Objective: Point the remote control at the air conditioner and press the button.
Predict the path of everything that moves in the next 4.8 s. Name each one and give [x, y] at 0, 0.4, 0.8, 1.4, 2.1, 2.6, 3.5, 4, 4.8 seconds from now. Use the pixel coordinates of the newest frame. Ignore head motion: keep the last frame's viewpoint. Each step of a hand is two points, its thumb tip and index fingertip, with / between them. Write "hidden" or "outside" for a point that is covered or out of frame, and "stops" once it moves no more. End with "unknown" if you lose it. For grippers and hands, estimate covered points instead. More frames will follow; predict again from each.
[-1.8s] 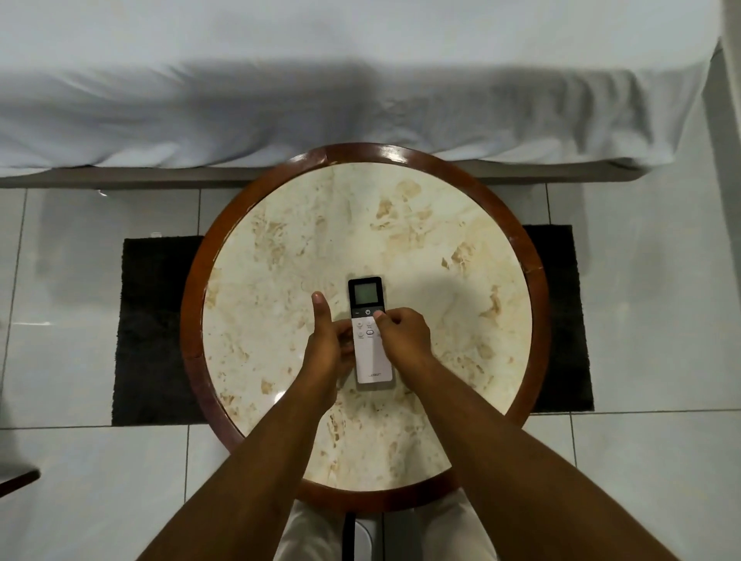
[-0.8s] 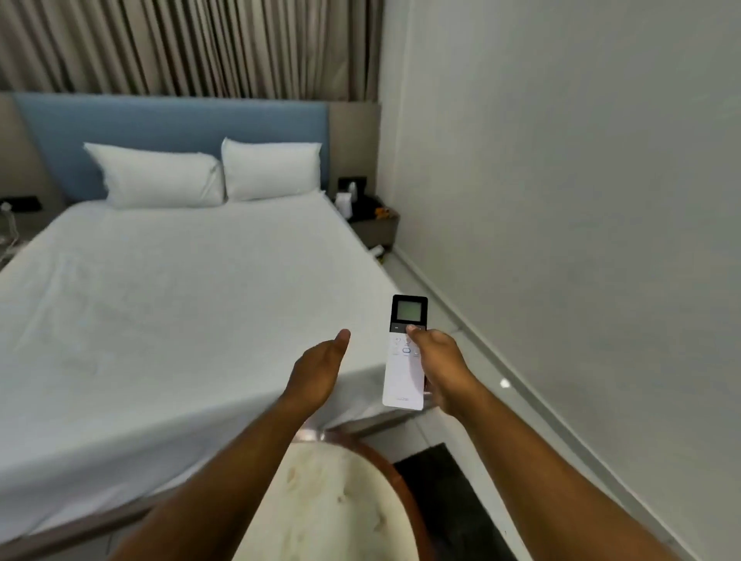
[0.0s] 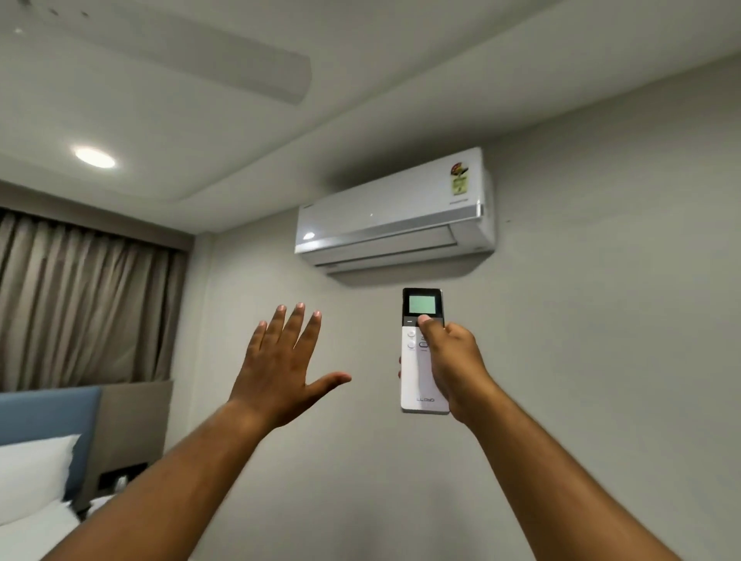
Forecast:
white and black remote control: [423, 350] [454, 324] [444, 329] [447, 328] [461, 328] [462, 330] [450, 333] [440, 332] [427, 329]
left hand: [343, 374]/[311, 309] [394, 333]/[361, 268] [386, 334]/[352, 270] [382, 339]/[347, 278] [383, 333]/[339, 276] [383, 335]/[341, 274] [375, 338]/[334, 278] [365, 336]/[325, 275] [356, 330]/[309, 264]
right hand: [421, 319]/[417, 340] [453, 289]/[449, 311] [444, 296]/[439, 312] [447, 310]/[440, 314] [462, 316]/[453, 314] [460, 316]/[453, 314] [450, 319]/[443, 316] [441, 317]/[435, 314] [429, 315]/[424, 311]

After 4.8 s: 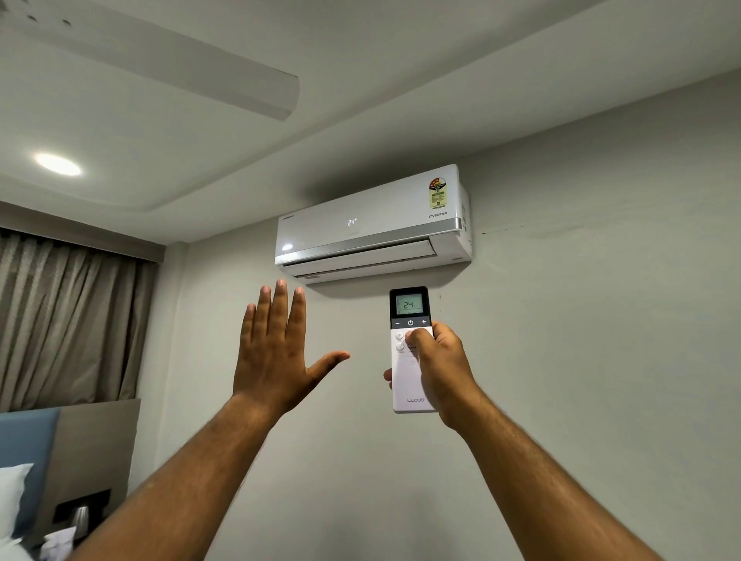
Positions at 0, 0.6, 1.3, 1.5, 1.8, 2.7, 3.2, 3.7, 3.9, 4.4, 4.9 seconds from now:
white and black remote control: [412, 349] [412, 350] [408, 349] [408, 349] [408, 349] [406, 351] [404, 350] [397, 351] [396, 352] [393, 355] [392, 360]
left hand: [343, 353]/[294, 289] [343, 355]/[296, 290] [339, 352]/[293, 289] [339, 352]/[293, 289] [337, 353]/[293, 290] [337, 355]/[291, 292] [334, 352]/[287, 290] [329, 351]/[283, 288] [326, 352]/[281, 289] [324, 354]/[277, 292] [322, 357]/[278, 296]
right hand: [412, 335]/[407, 332] [411, 337]/[406, 332] [408, 336]/[402, 331] [408, 335]/[403, 331] [407, 335]/[402, 331] [407, 337]/[402, 334] [403, 338]/[398, 335] [396, 339]/[392, 335] [396, 340]/[391, 336] [393, 342]/[388, 338] [392, 347]/[386, 344]

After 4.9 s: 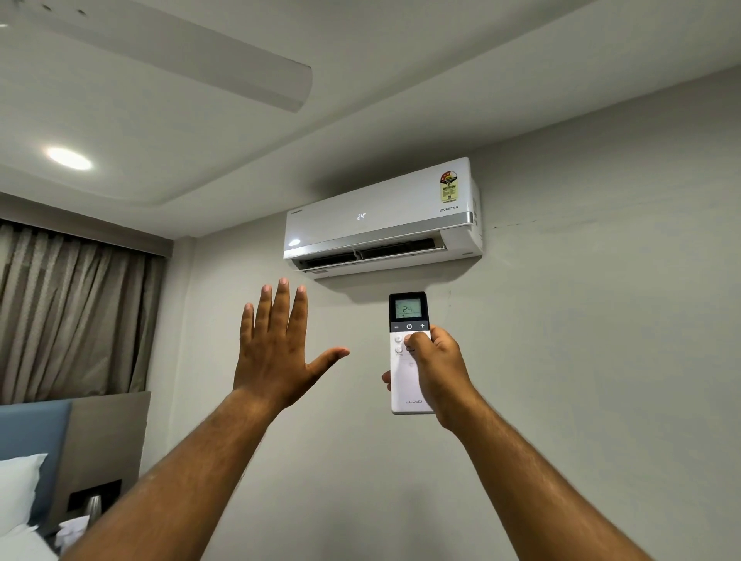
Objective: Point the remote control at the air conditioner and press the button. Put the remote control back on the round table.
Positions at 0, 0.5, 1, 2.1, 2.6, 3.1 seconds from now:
white and black remote control: [410, 353] [395, 355] [353, 352] outside hidden hidden
left hand: [340, 349]/[296, 287] [330, 349]/[286, 290] [319, 331]/[322, 336] outside unknown
right hand: [410, 340]/[403, 337] [402, 339]/[390, 343] [359, 333]/[348, 335] outside unknown

